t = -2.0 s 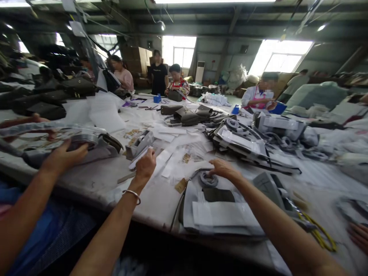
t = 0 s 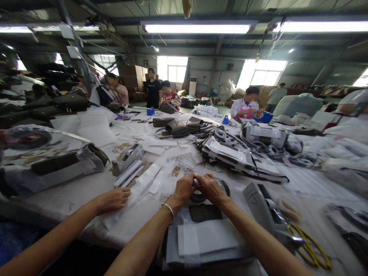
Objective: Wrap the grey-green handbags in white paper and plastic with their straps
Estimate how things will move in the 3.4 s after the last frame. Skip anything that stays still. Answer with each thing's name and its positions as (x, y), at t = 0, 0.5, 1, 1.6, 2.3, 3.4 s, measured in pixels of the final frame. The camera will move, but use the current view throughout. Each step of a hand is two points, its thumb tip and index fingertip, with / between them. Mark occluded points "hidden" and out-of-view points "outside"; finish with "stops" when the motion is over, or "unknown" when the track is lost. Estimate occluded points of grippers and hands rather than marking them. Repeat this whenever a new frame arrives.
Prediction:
coiled grey strap in plastic wrap: (198, 192) (193, 191) (193, 193) (197, 195) (196, 203) (197, 208)
small white paper strip: (197, 182) (198, 189) (198, 185) (199, 181) (199, 189) (200, 203)
left hand: (194, 185)/(195, 180) (191, 177)/(189, 176) (198, 180)/(196, 178) (195, 180)/(195, 183) (198, 195)/(194, 191) (198, 210)/(196, 200)
right hand: (198, 185)/(195, 180) (200, 185)/(192, 183) (199, 186)/(192, 184) (198, 186)/(200, 191) (198, 195)/(202, 193) (198, 200)/(198, 201)

